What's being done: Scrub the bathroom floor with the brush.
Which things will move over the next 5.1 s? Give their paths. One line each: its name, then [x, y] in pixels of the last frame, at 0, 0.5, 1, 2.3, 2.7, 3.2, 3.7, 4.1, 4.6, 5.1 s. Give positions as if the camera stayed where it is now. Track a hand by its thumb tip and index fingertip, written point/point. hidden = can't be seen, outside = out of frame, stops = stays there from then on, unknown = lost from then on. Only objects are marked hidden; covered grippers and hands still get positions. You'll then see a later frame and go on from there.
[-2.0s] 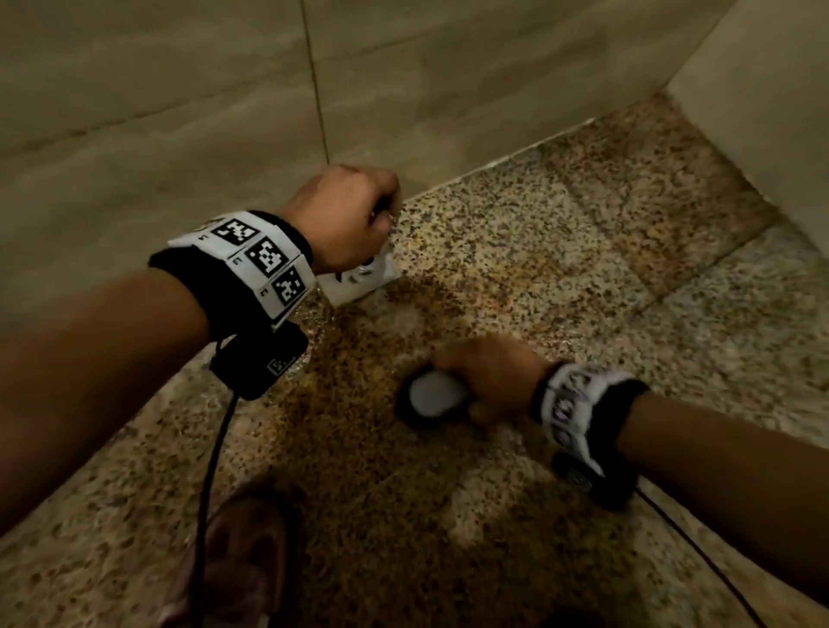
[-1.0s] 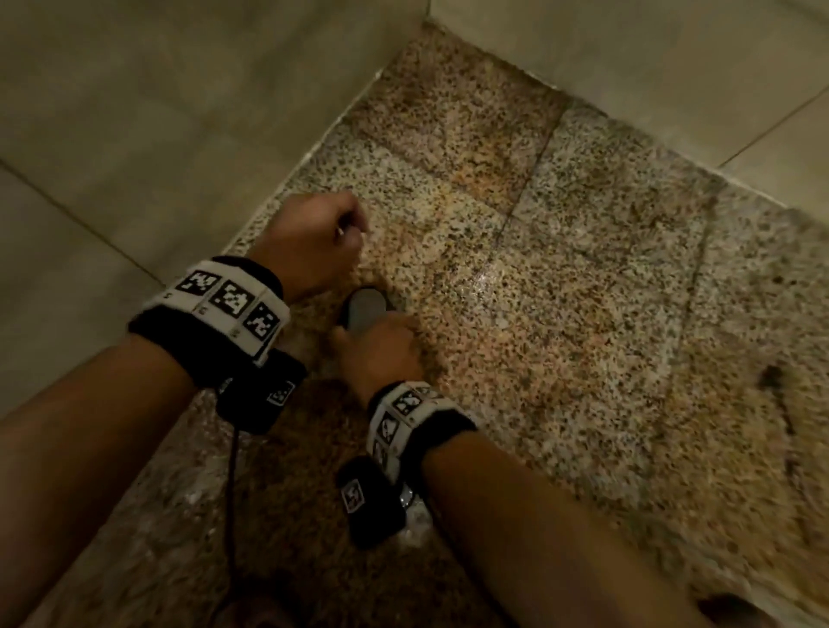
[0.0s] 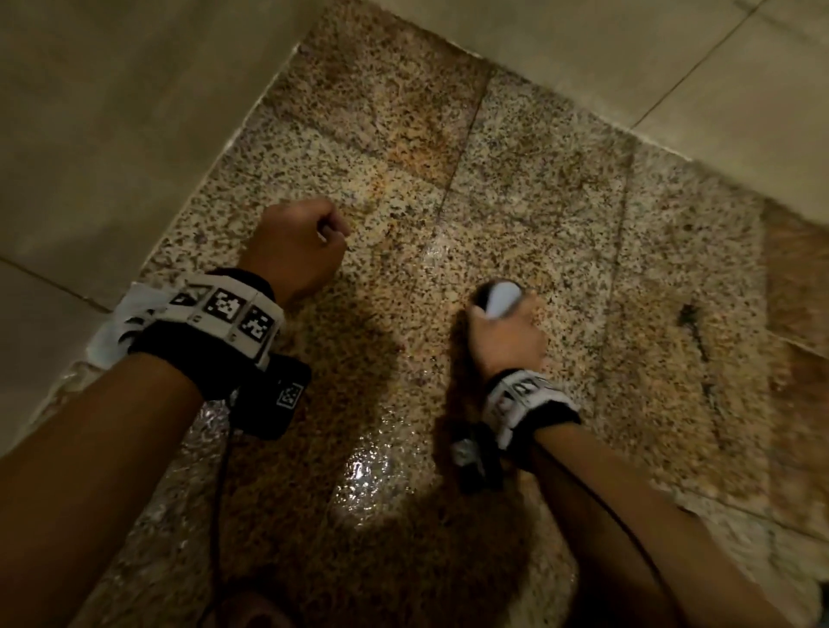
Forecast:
black scrub brush with grey back: [500, 304] [447, 250] [448, 253] [333, 351] [209, 318] [190, 319] [153, 361] [207, 374] [220, 259] [263, 45]
left hand: [334, 230]/[341, 232] [251, 219]/[263, 222] [223, 230]/[235, 232] [180, 266]/[189, 265] [124, 237]/[143, 239] [102, 237]/[116, 237] [121, 267]/[135, 265] [135, 321]/[153, 297] [168, 237]/[178, 187] [264, 85]/[257, 6]
right hand: [476, 307]/[532, 297] [428, 260]/[467, 235] [421, 262]/[456, 241] [301, 331]/[358, 336] [173, 293]/[237, 313] [143, 293]/[210, 318] [145, 290]/[167, 317] [170, 372]/[220, 372] [215, 288]/[241, 248] [247, 108]/[260, 47]

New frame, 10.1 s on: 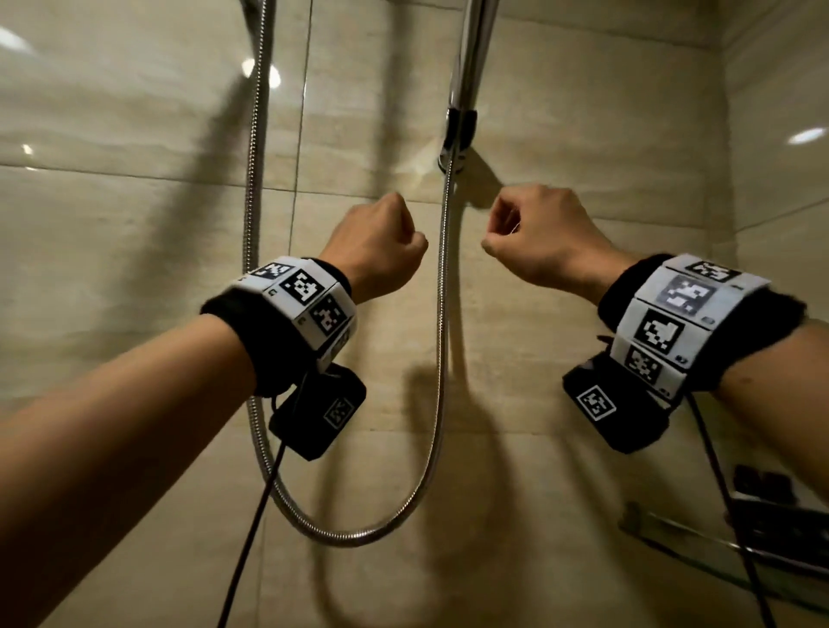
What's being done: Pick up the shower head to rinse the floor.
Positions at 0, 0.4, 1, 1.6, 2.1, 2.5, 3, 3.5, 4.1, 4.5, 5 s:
chrome handheld shower head with hose: [474, 45] [474, 45] outside outside outside outside outside outside [412, 356] outside outside
left hand: [419, 226]/[409, 229] [446, 144]/[429, 141] [463, 115]/[455, 114] [460, 115]/[454, 103] [458, 114]/[454, 100] [456, 117]/[453, 98] [465, 92]/[464, 83] [419, 132]/[416, 99] [314, 401]/[330, 376] outside/[284, 622] outside
right hand: [490, 234]/[489, 236] [463, 125]/[490, 128] [449, 94]/[461, 88] [445, 80]/[466, 76] [447, 77]/[466, 71] [447, 78]/[465, 74] [453, 53]/[466, 48] [439, 82]/[457, 39] [480, 483]/[493, 435] outside outside

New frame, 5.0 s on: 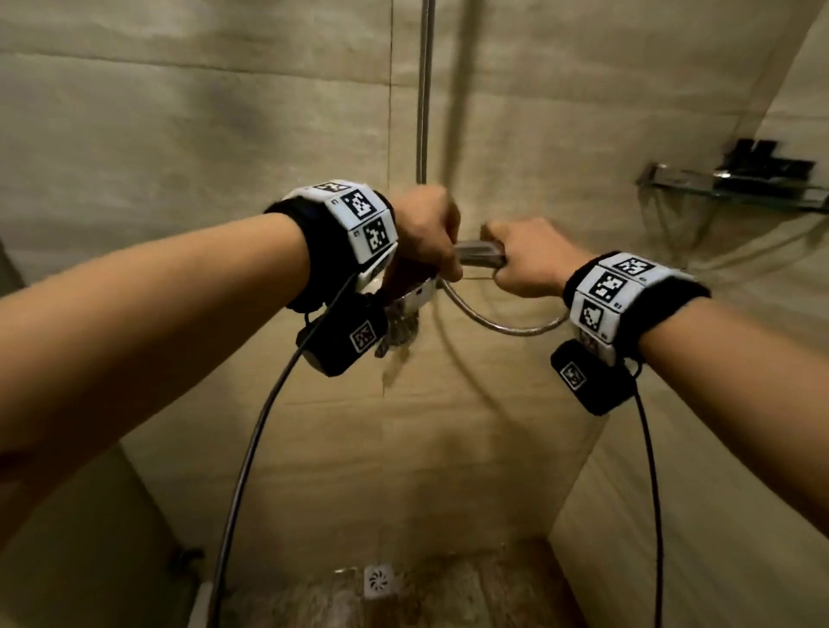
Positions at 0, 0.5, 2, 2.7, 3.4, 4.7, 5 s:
chrome handheld shower head with hose: [438, 263] [402, 350] [436, 393] [392, 391] [205, 477] outside outside
left hand: [458, 279]/[448, 261] [416, 352]/[416, 333] [390, 344]/[387, 346] [338, 352]/[354, 344] [150, 421]/[184, 387] outside outside
right hand: [498, 269]/[487, 257] [430, 375]/[437, 368] [458, 443]/[465, 443] [418, 449]/[426, 457] [279, 592]/[286, 603] outside outside

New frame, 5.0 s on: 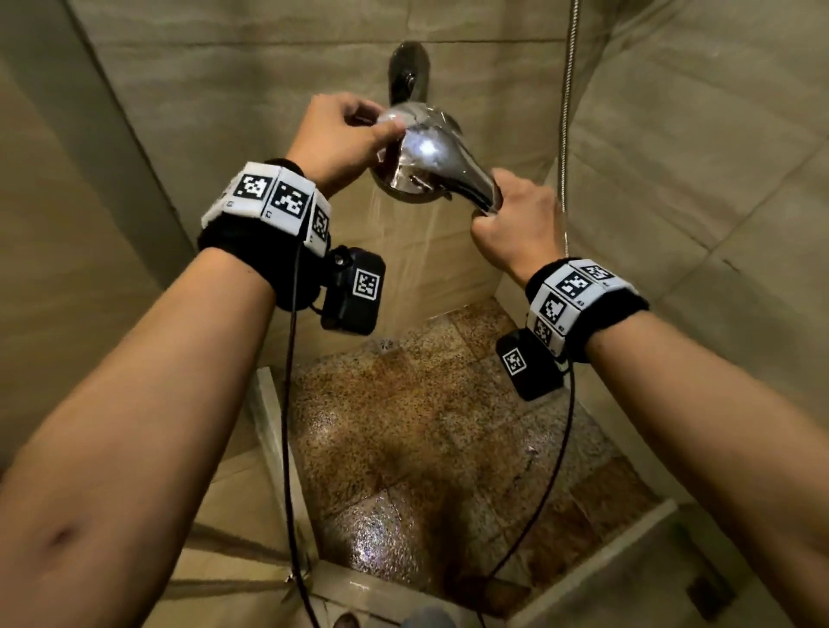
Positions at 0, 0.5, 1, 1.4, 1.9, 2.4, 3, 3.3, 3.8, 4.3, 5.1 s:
chrome handheld shower head with hose: [431, 158] [445, 203] [377, 257] [346, 247] [331, 259] [331, 281] [358, 336] [354, 353] [354, 362] [366, 389] [383, 384]
left hand: [405, 119]/[397, 118] [426, 168]/[395, 154] [358, 242]/[328, 214] [323, 230]/[295, 191] [309, 241]/[282, 210] [299, 262]/[280, 239] [353, 404]/[330, 277] [356, 420]/[325, 304] [361, 425]/[321, 314] [374, 450]/[329, 344] [396, 443]/[345, 343]
right hand: [481, 215]/[482, 203] [511, 261]/[510, 248] [448, 310]/[442, 297] [420, 307]/[410, 292] [413, 309]/[401, 299] [407, 324]/[394, 315] [413, 369]/[411, 370] [420, 377]/[420, 384] [420, 383]/[417, 386] [430, 402]/[429, 407] [446, 398]/[445, 404]

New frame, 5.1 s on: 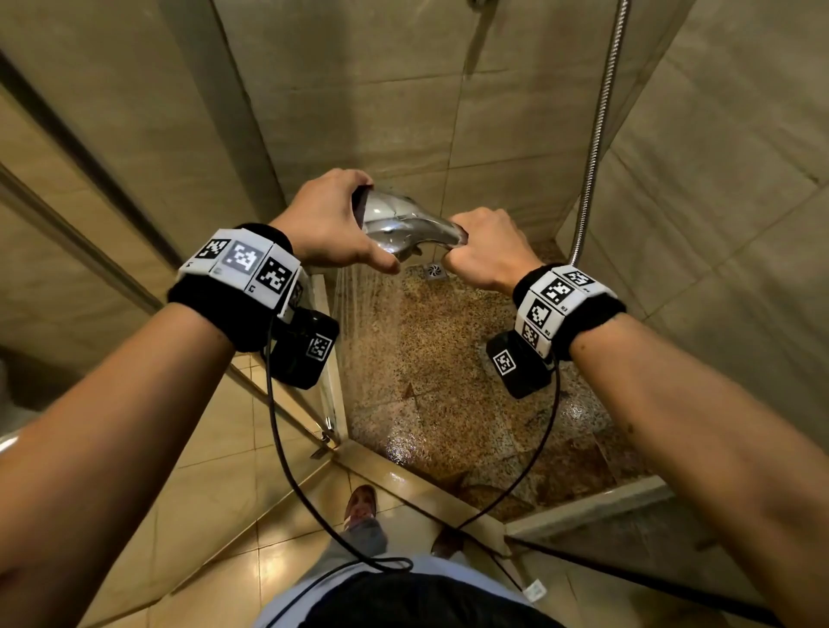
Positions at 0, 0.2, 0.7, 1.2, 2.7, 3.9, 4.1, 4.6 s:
chrome handheld shower head with hose: [400, 223] [403, 221] [406, 218] [421, 227] [489, 248] [620, 248] [639, 251] [657, 257]
left hand: [402, 267]/[371, 182] [406, 264]/[375, 180] [408, 260]/[379, 177] [425, 268]/[395, 193] [491, 288]/[463, 233] [626, 291]/[586, 233] [648, 296]/[602, 239] [661, 307]/[620, 236]
right hand: [459, 252]/[457, 255] [465, 250]/[463, 252] [463, 251]/[460, 253] [475, 258]/[477, 261] [547, 272]/[549, 275] [696, 273]/[701, 270] [721, 275]/[721, 274] [743, 270]/[734, 271]

